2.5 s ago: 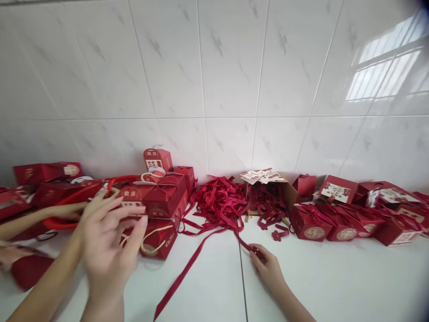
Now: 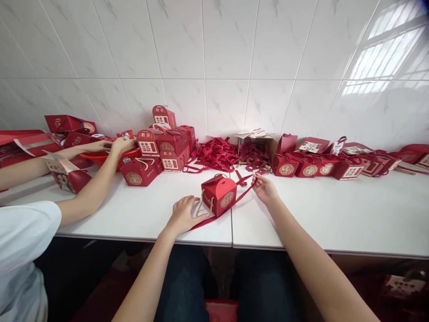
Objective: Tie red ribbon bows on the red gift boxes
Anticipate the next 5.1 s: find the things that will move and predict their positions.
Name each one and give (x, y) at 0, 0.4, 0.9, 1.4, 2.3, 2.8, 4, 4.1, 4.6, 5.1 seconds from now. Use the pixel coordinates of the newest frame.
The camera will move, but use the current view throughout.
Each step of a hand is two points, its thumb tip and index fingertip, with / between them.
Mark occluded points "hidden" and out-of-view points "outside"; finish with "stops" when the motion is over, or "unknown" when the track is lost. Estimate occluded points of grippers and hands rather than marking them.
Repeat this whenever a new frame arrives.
red gift box with gold rope handle: (219, 194) (219, 194) (219, 194) (223, 205) (225, 209) (223, 213) (220, 211) stops
red satin ribbon: (231, 205) (224, 212) (251, 210) (261, 213) (269, 219) (267, 219) (247, 221) (249, 218) (247, 214) (238, 215)
left hand: (208, 214)/(201, 202) (204, 219)/(202, 200) (198, 184)/(196, 183) (213, 192)/(217, 184) (227, 197)/(235, 191) (227, 203)/(237, 192) (229, 184)/(228, 192) (230, 180)/(229, 188) (221, 181)/(224, 177) (210, 196)/(210, 177)
right hand: (255, 176)/(258, 174) (265, 171)/(269, 170) (281, 161)/(280, 154) (266, 181)/(260, 175) (267, 197)/(259, 191) (264, 199)/(255, 195) (241, 188)/(236, 183) (234, 183)/(228, 179) (237, 166)/(238, 171) (219, 179)/(222, 185)

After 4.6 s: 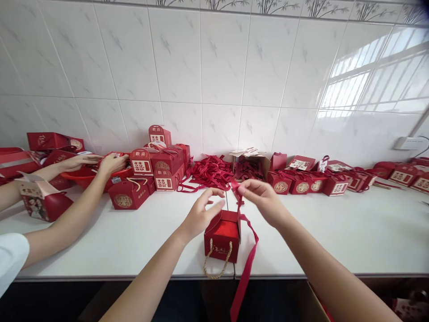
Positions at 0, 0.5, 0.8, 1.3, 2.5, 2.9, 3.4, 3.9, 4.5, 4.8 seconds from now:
red satin ribbon: (255, 240) (245, 241) (249, 251) (250, 252) (245, 226) (232, 220) (230, 217) (229, 215) (235, 211) (233, 211)
left hand: (224, 203)/(226, 198) (211, 219)/(210, 198) (211, 223)/(208, 201) (210, 211)/(214, 211) (217, 216)/(208, 225) (203, 246)/(207, 244) (198, 217)/(203, 214) (191, 206)/(196, 202) (216, 167)/(217, 171) (219, 154)/(222, 161)
right hand: (241, 188)/(241, 193) (223, 202)/(225, 207) (216, 215)/(220, 222) (222, 208)/(221, 213) (246, 224)/(255, 232) (256, 250)/(253, 251) (262, 213)/(258, 216) (268, 207)/(262, 207) (251, 164)/(245, 166) (247, 161)/(244, 163)

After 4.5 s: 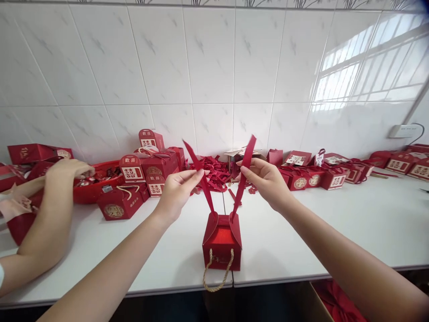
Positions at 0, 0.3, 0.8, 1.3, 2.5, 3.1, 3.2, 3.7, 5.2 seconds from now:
red gift box with gold rope handle: (223, 241) (223, 241) (223, 241) (223, 241) (227, 239) (235, 248) (230, 252) (227, 251) (225, 245)
red satin ribbon: (228, 217) (226, 217) (224, 217) (223, 219) (225, 225) (230, 221) (229, 221) (227, 225) (225, 229)
left hand: (205, 171)/(207, 174) (206, 156)/(211, 164) (224, 168)/(219, 183) (214, 170)/(220, 188) (211, 218)/(202, 233) (222, 217)/(229, 221) (224, 223)/(232, 222) (217, 229)/(229, 226) (210, 228)/(201, 233)
right hand: (241, 165)/(236, 167) (237, 162)/(234, 164) (225, 161)/(225, 170) (234, 184)/(222, 184) (239, 219)/(243, 214) (241, 213)/(242, 222) (231, 219)/(233, 225) (220, 234)/(225, 234) (247, 230)/(248, 226)

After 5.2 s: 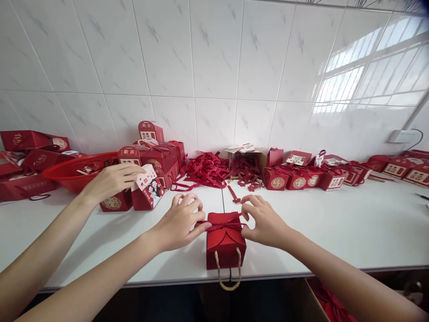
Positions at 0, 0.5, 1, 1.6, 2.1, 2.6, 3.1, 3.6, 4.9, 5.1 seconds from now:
red gift box with gold rope handle: (225, 240) (228, 236) (318, 185) stops
red satin ribbon: (224, 224) (322, 176) stops
red satin ribbon: hidden hidden hidden (207, 184) (208, 185) (213, 182) (195, 189) stops
dark red handle strap with flower end: (233, 194) (233, 194) (233, 194) (233, 194) (233, 194) (233, 194) (233, 194) (234, 194) (219, 215) (220, 221)
left hand: (209, 223)/(200, 228) (208, 220)/(209, 208) (201, 208)/(194, 203) (210, 204)/(215, 200) (200, 197)/(203, 193) (181, 194)/(180, 186) (189, 194)/(183, 184) (205, 201)/(206, 194) (214, 196)/(216, 195) (216, 201)/(217, 199)
right hand: (246, 227)/(247, 222) (228, 275)/(211, 241) (257, 218)/(251, 204) (210, 190)/(210, 194) (230, 183)/(231, 182) (252, 178)/(255, 178) (247, 194)/(244, 190) (239, 200)/(242, 201) (221, 201)/(216, 203) (218, 203)/(215, 205)

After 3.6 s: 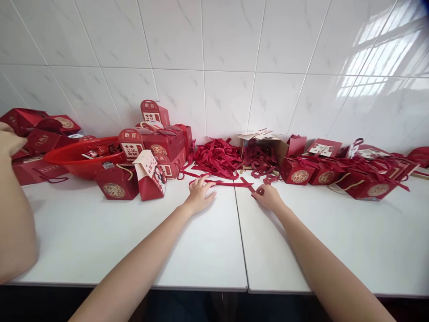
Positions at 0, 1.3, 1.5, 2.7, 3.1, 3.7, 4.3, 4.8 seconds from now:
dark red handle strap with flower end: (249, 187) (236, 216) (237, 223) (241, 209) (240, 209) (241, 206) (241, 212) (239, 209)
left hand: (215, 193)/(216, 185) (226, 190)/(229, 188) (229, 196)/(230, 193) (228, 190)/(227, 193) (229, 191)/(228, 194) stops
right hand: (253, 193)/(257, 194) (235, 195)/(230, 197) (232, 199)/(228, 200) (236, 186)/(231, 193) (231, 193)/(227, 197) (231, 194)/(232, 199) (230, 193)/(226, 197) (230, 196)/(230, 200)

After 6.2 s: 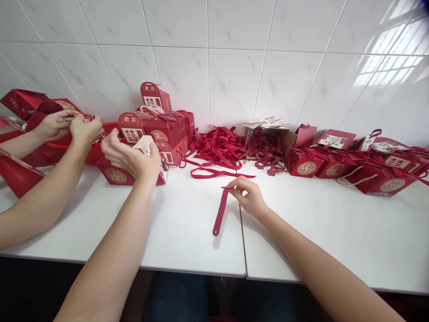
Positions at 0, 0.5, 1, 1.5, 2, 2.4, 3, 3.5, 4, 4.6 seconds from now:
dark red handle strap with flower end: (221, 211) (235, 202) (232, 205) (229, 205) (226, 191) (217, 166) (221, 178) (224, 176) (224, 179) (224, 181)
gift box with cartoon wedding couple: (149, 159) (220, 180) (230, 190) (231, 191) (239, 184) (237, 180) stops
left hand: (156, 146)/(122, 132) (211, 164)/(205, 151) (227, 172)/(223, 173) (231, 177)/(225, 178) (240, 193)/(237, 171) (220, 166)/(216, 162) (228, 178)/(228, 176) (228, 173)/(228, 174) (229, 178)/(230, 181) (231, 180)/(230, 183)
right hand: (230, 188)/(227, 190) (237, 180)/(238, 178) (238, 180)/(235, 179) (240, 179)/(239, 172) (243, 177)/(250, 178) (234, 185)/(234, 190) (235, 185)/(235, 188) (235, 184)/(236, 187) (235, 184)/(237, 181) (236, 185)/(233, 183)

